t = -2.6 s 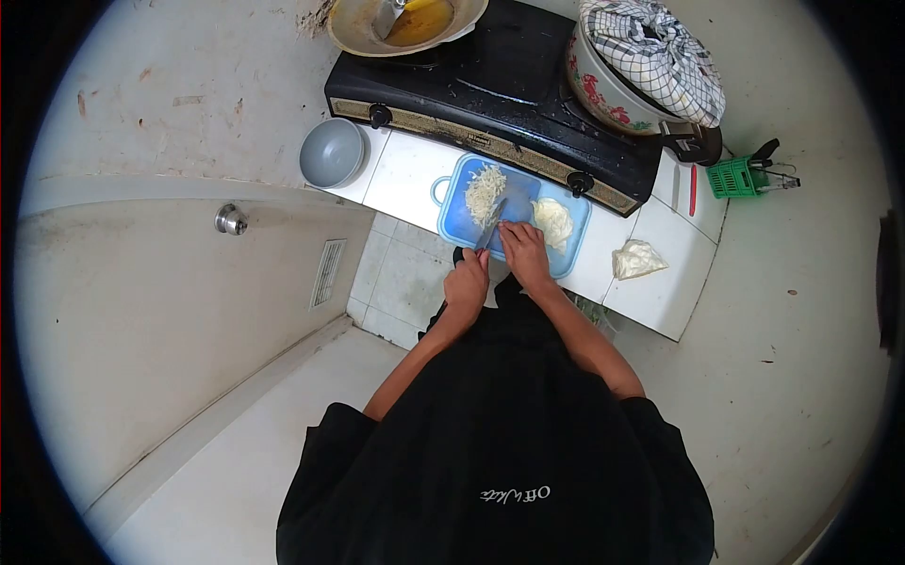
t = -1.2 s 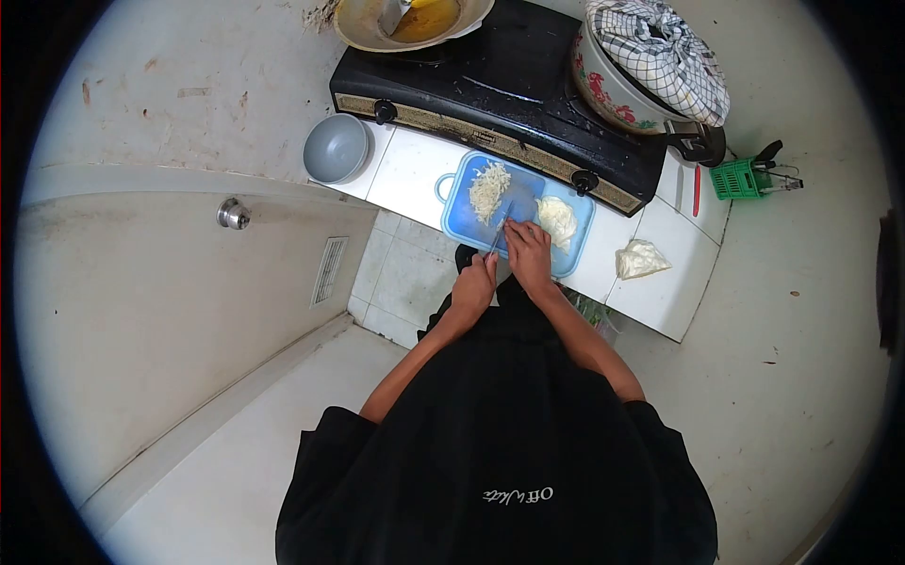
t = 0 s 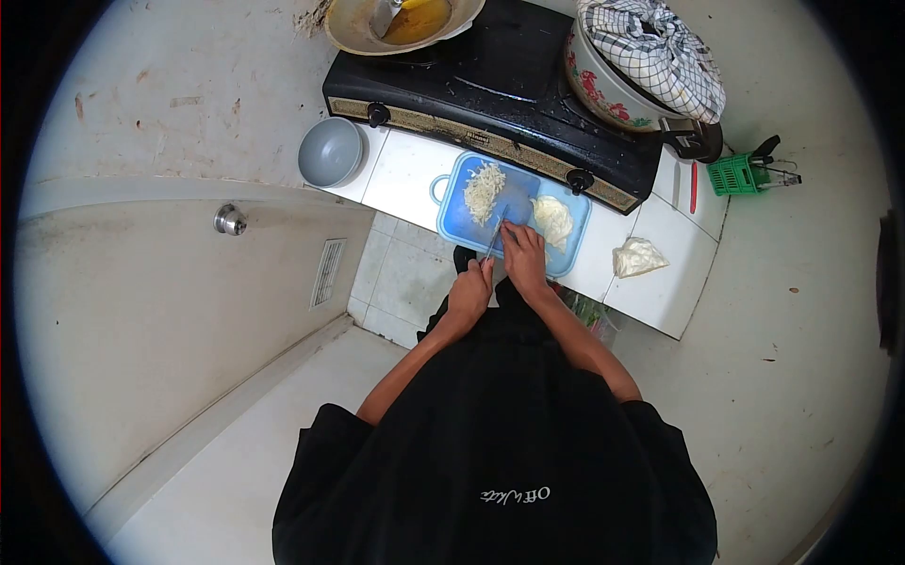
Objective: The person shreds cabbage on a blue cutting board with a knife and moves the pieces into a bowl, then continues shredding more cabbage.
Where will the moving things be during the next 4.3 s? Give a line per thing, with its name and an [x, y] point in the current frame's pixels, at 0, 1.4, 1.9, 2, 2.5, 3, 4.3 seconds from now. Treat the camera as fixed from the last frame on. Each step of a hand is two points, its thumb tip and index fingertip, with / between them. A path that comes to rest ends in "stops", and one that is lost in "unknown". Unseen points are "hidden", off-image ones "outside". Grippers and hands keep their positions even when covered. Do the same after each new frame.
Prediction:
left hand: [491, 261]/[478, 272] [487, 259]/[475, 270] [491, 253]/[477, 264] [488, 253]/[475, 264] [489, 256]/[477, 266] [489, 256]/[475, 269] [487, 242]/[470, 251]
right hand: [506, 245]/[504, 228] [511, 226]/[508, 223] [512, 222]/[511, 218] [513, 224]/[512, 219] [511, 230]/[509, 224] [509, 229]/[509, 224] [504, 242]/[506, 226]

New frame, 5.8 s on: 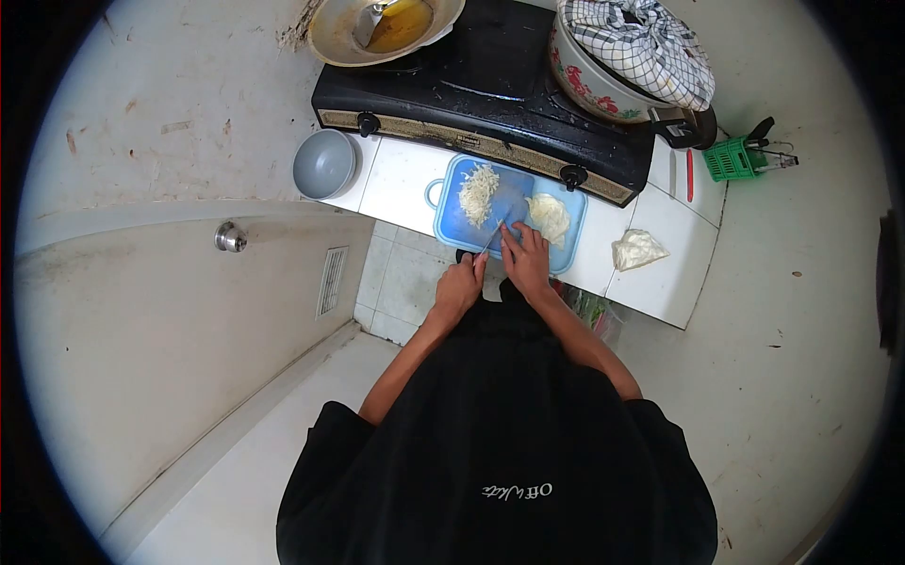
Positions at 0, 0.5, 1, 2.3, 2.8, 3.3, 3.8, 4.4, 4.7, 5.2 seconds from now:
kitchen knife: [489, 242] [483, 228] hidden [487, 241] [488, 239] [490, 239] [492, 239] [492, 223] [496, 239] [492, 241]

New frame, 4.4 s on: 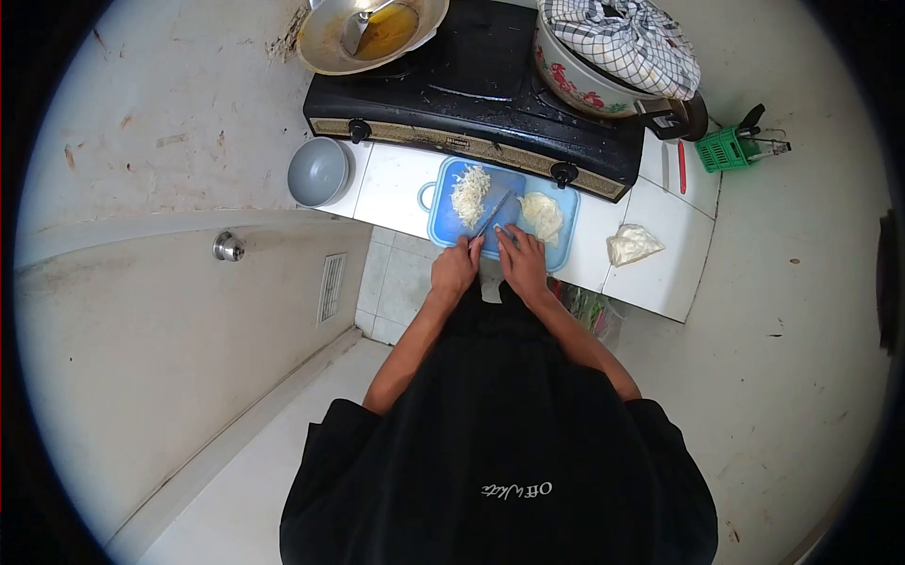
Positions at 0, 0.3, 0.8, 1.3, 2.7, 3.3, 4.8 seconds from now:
kitchen knife: [485, 223] [489, 240] [485, 242] [485, 241] [483, 242] [486, 241] [493, 240]
left hand: [481, 241]/[466, 249] [479, 257]/[466, 265] [478, 260]/[461, 266] [476, 256]/[463, 262] [473, 255]/[463, 265] [477, 255]/[467, 266] [487, 256]/[477, 264]

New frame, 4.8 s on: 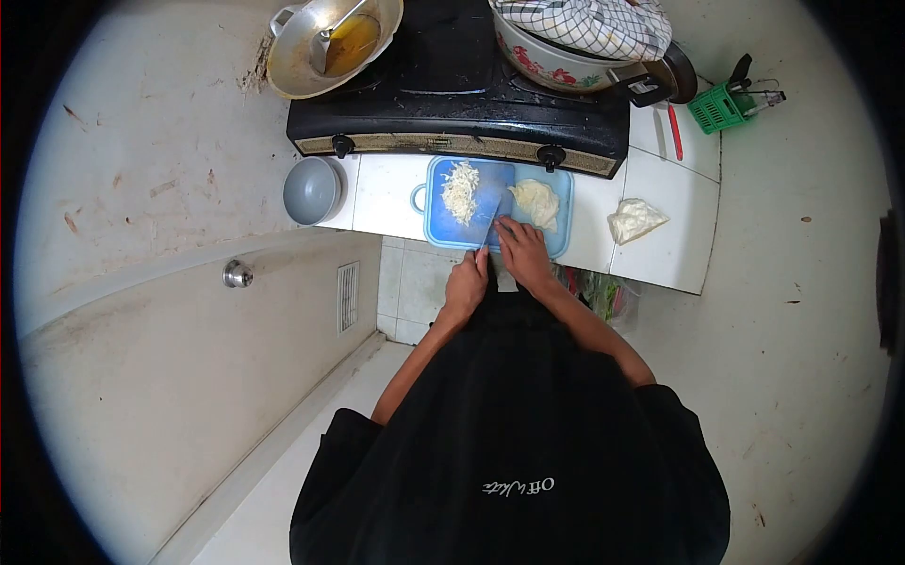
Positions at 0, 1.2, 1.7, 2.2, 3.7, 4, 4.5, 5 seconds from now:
kitchen knife: [489, 233] [490, 232] [480, 229] [489, 234] [465, 209] [468, 212] stops
small strip of cabbage: hidden hidden hidden hidden [530, 241] [530, 241] [532, 227] [497, 207]
left hand: [484, 250]/[477, 260] [485, 250]/[475, 260] [476, 252]/[466, 264] [482, 251]/[475, 260] [461, 227]/[450, 235] [461, 231]/[451, 241] stops
right hand: [502, 242]/[498, 224] [502, 242]/[498, 225] [503, 242]/[498, 224] [504, 242]/[499, 224] [547, 218]/[555, 198] [531, 226]/[540, 205] [527, 231]/[534, 222] [494, 209]/[495, 201]

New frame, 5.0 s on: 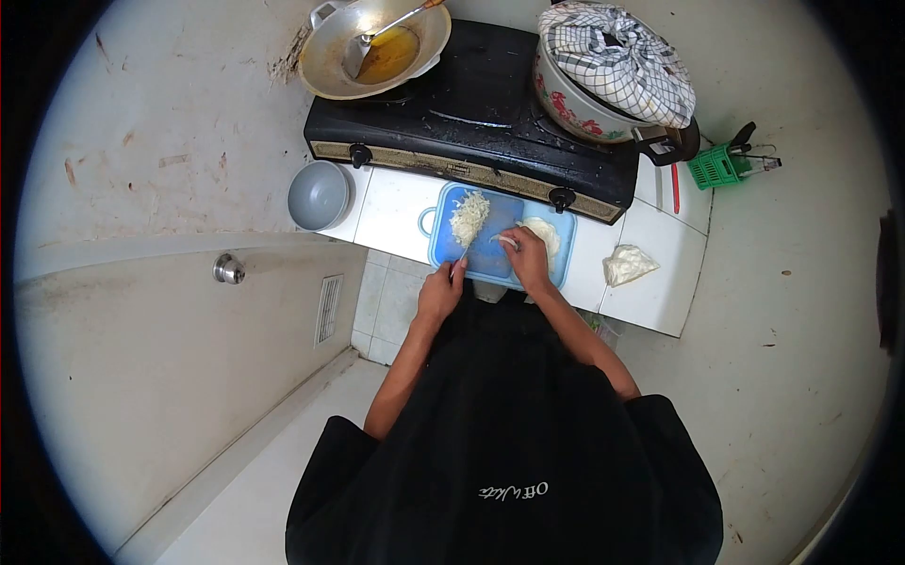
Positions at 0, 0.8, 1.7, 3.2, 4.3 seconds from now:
left hand: [461, 261]/[452, 273] [471, 274]/[463, 287] [473, 275]/[465, 287] [475, 270]/[461, 279] [473, 269]/[460, 278]

